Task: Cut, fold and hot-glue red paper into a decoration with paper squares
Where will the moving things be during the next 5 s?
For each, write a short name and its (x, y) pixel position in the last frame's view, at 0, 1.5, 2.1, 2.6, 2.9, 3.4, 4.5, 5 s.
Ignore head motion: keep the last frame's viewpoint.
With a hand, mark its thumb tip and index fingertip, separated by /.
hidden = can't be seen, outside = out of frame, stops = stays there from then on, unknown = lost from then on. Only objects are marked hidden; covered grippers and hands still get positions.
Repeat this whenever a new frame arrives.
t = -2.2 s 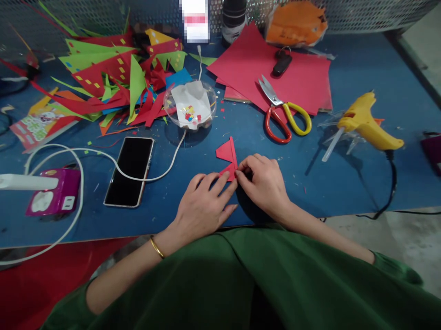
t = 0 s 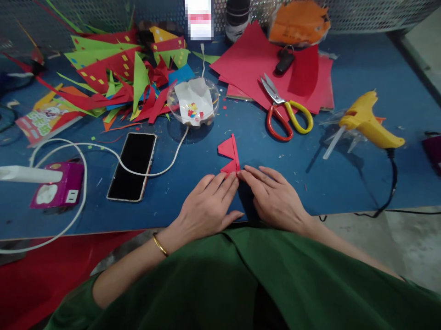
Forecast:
folded red paper decoration: (231, 156) (230, 156) (235, 157) (240, 151) (238, 154) (235, 158) (231, 158) (231, 157)
left hand: (242, 210)/(238, 180) (223, 164)/(226, 167) (224, 149)/(222, 148) (228, 166)/(236, 161) (239, 173)/(240, 171) (239, 177)/(238, 176) (235, 175)/(234, 178) (233, 174)/(231, 178)
right hand: (257, 191)/(240, 175) (263, 139)/(263, 123) (255, 160)/(253, 149) (251, 160)/(251, 148) (249, 164)/(249, 151) (252, 175)/(249, 168) (243, 170)/(243, 175) (241, 172)/(244, 175)

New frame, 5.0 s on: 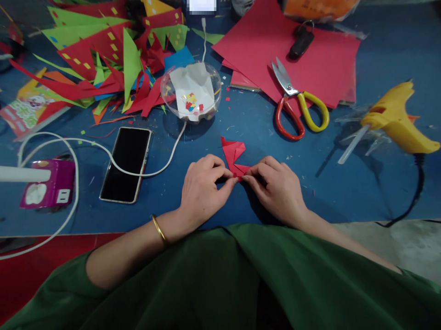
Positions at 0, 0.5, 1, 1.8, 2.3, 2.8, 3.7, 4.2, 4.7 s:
folded red paper decoration: (233, 158) (234, 157) (234, 158) (233, 159) (231, 160) (238, 147) (245, 116) (245, 125) (245, 134)
left hand: (234, 176)/(232, 181) (232, 175)/(230, 182) (235, 175)/(232, 176) (241, 206)/(239, 178) (241, 207)/(237, 181) (241, 146)/(244, 144) (239, 106)/(236, 121) (244, 112)/(238, 129) (250, 114)/(248, 125)
right hand: (243, 174)/(247, 177) (241, 173)/(248, 177) (241, 173)/(248, 177) (254, 200)/(241, 185) (249, 188)/(241, 180) (256, 147)/(246, 151) (281, 82)/(262, 102) (274, 87)/(254, 103) (268, 104)/(258, 100)

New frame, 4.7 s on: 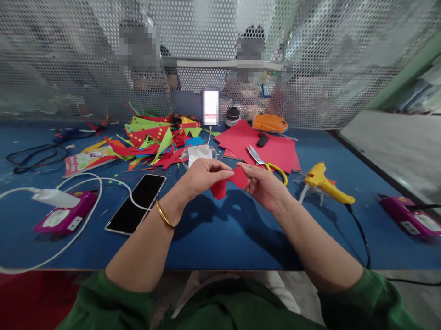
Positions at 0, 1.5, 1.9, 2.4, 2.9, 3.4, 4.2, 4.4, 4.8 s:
yellow hot glue gun: (322, 182) (324, 176) (269, 160) (262, 170) (255, 186) stops
right hand: (241, 166)/(238, 165) (323, 188)/(330, 186) (256, 167)/(256, 168) (246, 178)/(250, 175) (242, 192)/(246, 193) (241, 192)/(248, 196) (242, 192)/(251, 196) stops

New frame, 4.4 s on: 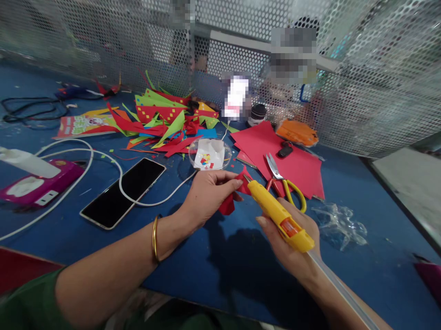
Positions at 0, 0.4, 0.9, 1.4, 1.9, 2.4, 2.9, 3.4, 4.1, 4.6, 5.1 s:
yellow hot glue gun: (279, 216) (279, 216) (278, 216) (277, 215) (277, 216) (277, 215) (277, 215) (277, 215) (285, 216) (321, 229) (299, 187)
left hand: (246, 182)/(246, 184) (245, 182)/(247, 184) (243, 183)/(244, 174) (243, 182)/(246, 173) (244, 182)/(246, 174) (244, 183)/(245, 174) (244, 182)/(247, 174) (244, 182)/(246, 174) (243, 183)/(243, 174) (242, 183)/(243, 179) (246, 183)/(243, 178)
right hand: (257, 215)/(267, 224) (256, 214)/(267, 224) (256, 215)/(267, 224) (256, 214)/(268, 225) (256, 214)/(266, 224) (256, 214)/(265, 223) (255, 214)/(265, 222) (255, 215)/(266, 223) (261, 214)/(271, 226) (284, 225)/(278, 218) (278, 186)/(272, 191)

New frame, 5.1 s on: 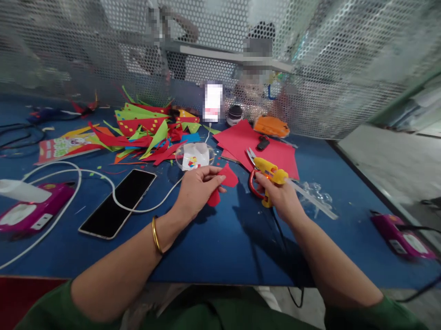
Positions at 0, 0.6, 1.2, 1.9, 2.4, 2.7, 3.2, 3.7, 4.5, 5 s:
folded red paper decoration: (222, 182) (228, 188) (208, 194) (214, 197) (215, 198) (215, 198) (215, 198) (204, 190) (221, 180) (221, 185)
yellow hot glue gun: (269, 172) (315, 190) (315, 194) stops
small yellow paper square: hidden hidden hidden hidden hidden hidden hidden (188, 139) (233, 177) (232, 177)
left hand: (227, 176)/(225, 173) (234, 181)/(233, 178) (212, 188)/(215, 188) (213, 194)/(219, 193) (214, 197)/(220, 194) (212, 198)/(221, 194) (212, 198)/(221, 194) (205, 186)/(210, 184) (227, 177)/(229, 175) (224, 183)/(223, 184)
right hand: (255, 175)/(252, 180) (317, 199)/(317, 202) (235, 154)/(232, 156) (197, 153)/(198, 159) (193, 156)/(194, 162) (192, 157)/(195, 162) (192, 158)/(196, 163) (188, 138)/(190, 142) (234, 174)/(234, 179) (234, 176)/(234, 180)

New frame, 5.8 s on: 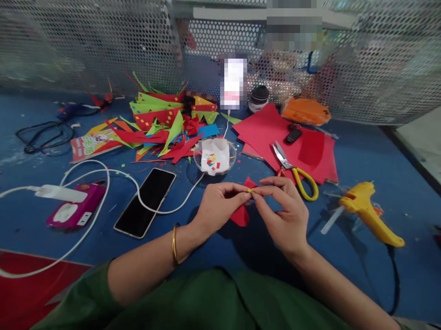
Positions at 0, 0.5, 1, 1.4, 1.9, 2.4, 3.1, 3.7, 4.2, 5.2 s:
left hand: (255, 194)/(254, 193) (254, 192)/(252, 193) (251, 191)/(250, 194) (251, 194)/(252, 194) (249, 189)/(242, 182) (253, 193)/(250, 191) (256, 192)/(251, 193) (252, 186)/(250, 193) (253, 187)/(249, 196) (250, 187)/(248, 190)
right hand: (256, 193)/(251, 193) (257, 191)/(253, 193) (258, 190)/(256, 191) (260, 188)/(260, 192) (257, 190)/(256, 195) (259, 189)/(256, 193) (258, 190)/(258, 192) (254, 191)/(258, 181) (253, 192)/(255, 183) (254, 191)/(250, 188)

